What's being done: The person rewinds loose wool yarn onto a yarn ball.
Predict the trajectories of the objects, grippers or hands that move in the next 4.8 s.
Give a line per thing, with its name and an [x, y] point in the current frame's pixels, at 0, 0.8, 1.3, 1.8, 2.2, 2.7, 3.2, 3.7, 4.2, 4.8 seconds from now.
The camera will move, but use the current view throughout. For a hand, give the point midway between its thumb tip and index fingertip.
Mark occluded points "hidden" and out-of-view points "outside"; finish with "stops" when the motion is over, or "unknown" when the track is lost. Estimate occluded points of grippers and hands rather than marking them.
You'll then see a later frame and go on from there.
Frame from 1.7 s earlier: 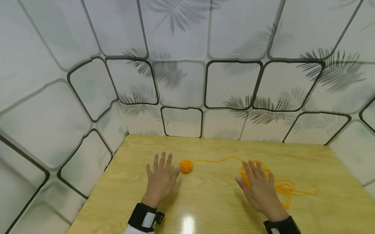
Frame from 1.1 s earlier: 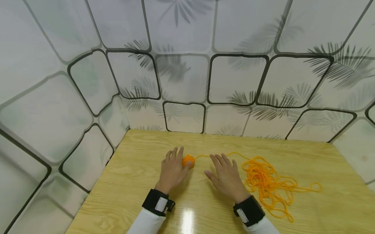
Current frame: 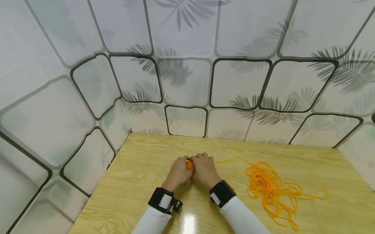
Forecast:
orange yarn ball: [189, 164] [204, 160] [211, 160] [218, 162] [214, 159] [208, 161] [211, 171] [216, 181] [221, 183] [210, 158]
left hand: [192, 162] [207, 158] [214, 157] [217, 156] [211, 155] [209, 157] [214, 166] [217, 176] [218, 176] [206, 154]
right hand: [192, 163] [203, 161] [222, 163] [232, 153] [215, 169] [213, 179] [218, 168] [219, 155] [219, 157] [213, 170]

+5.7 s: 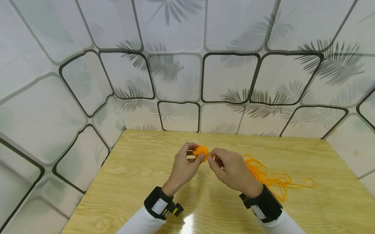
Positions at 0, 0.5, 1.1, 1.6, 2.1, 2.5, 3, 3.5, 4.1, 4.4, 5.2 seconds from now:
orange yarn ball: [202, 153] [207, 164] [209, 173] [212, 170] [202, 148] [200, 148] [205, 160] [208, 173] [202, 152] [194, 141] [194, 147]
loose orange yarn: [264, 179] [266, 175] [251, 181] [264, 176] [261, 179] [264, 182] [243, 188] [243, 186] [241, 188] [241, 191] [242, 188]
left hand: [202, 151] [207, 160] [209, 168] [207, 164] [199, 145] [199, 146] [207, 157] [209, 169] [198, 148] [190, 139] [191, 146]
right hand: [208, 160] [215, 147] [215, 145] [210, 154] [208, 167] [210, 165] [216, 154] [219, 153] [215, 159] [211, 160] [215, 153]

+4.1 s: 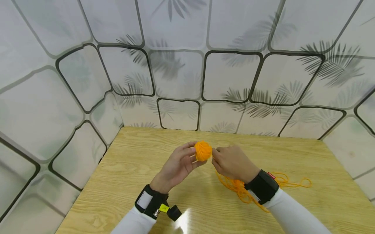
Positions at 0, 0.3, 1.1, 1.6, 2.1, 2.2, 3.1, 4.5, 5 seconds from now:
orange yarn ball: [203, 151] [195, 140] [194, 146] [210, 171] [212, 164] [211, 159] [205, 151] [218, 171] [201, 137]
loose orange yarn: [241, 187] [241, 191] [243, 188] [243, 186] [242, 188] [242, 188] [245, 187] [240, 183] [254, 184]
left hand: [199, 147] [191, 138] [192, 144] [209, 164] [208, 158] [206, 154] [205, 149] [214, 165] [196, 136]
right hand: [216, 158] [212, 159] [216, 153] [216, 147] [215, 154] [215, 156] [214, 161] [221, 145] [211, 161]

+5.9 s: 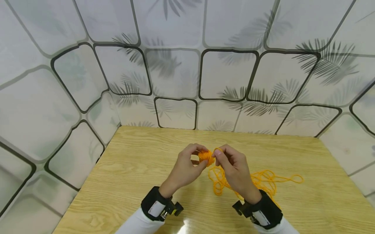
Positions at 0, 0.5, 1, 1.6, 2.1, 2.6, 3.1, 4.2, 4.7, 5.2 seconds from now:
orange yarn ball: [206, 158] [213, 177] [214, 188] [206, 153] [203, 148] [205, 159] [212, 172] [198, 143] [200, 152] [203, 163]
loose orange yarn: [249, 181] [235, 181] [235, 181] [250, 182] [250, 183] [250, 182] [234, 182] [248, 182] [251, 182] [232, 181]
left hand: [207, 155] [213, 174] [211, 182] [201, 149] [200, 145] [205, 157] [210, 169] [193, 140] [198, 150] [203, 159]
right hand: [216, 155] [218, 147] [219, 142] [210, 158] [206, 166] [213, 157] [218, 145] [205, 166] [212, 159] [215, 151]

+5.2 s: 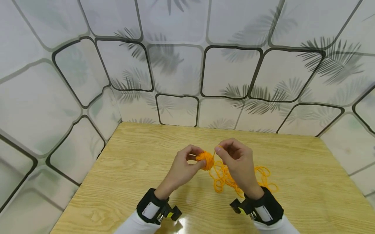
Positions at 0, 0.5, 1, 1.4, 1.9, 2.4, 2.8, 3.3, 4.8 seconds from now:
orange yarn ball: [205, 161] [211, 174] [213, 186] [203, 156] [199, 154] [212, 183] [208, 169] [188, 137] [214, 182]
loose orange yarn: [234, 179] [233, 178] [235, 178] [234, 180] [234, 177] [234, 176] [234, 180] [248, 180] [236, 177]
left hand: [204, 156] [210, 170] [210, 177] [198, 151] [194, 149] [208, 175] [203, 163] [181, 134] [211, 180]
right hand: [217, 149] [220, 144] [220, 144] [216, 151] [224, 144] [222, 138] [215, 149] [211, 162] [221, 146]

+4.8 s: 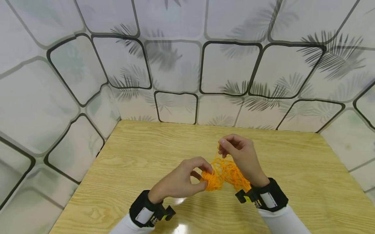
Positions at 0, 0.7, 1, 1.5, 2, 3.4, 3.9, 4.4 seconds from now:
orange yarn ball: [213, 180] [209, 172] [199, 147] [198, 151] [205, 168] [213, 189] [206, 153] [192, 140]
loose orange yarn: [234, 175] [237, 181] [248, 175] [247, 176] [237, 184] [233, 175] [245, 178] [245, 179]
left hand: [210, 178] [204, 166] [195, 144] [199, 150] [205, 164] [211, 184] [200, 150] [186, 139]
right hand: [220, 144] [212, 155] [205, 170] [202, 175] [215, 161] [228, 134] [207, 157] [204, 168]

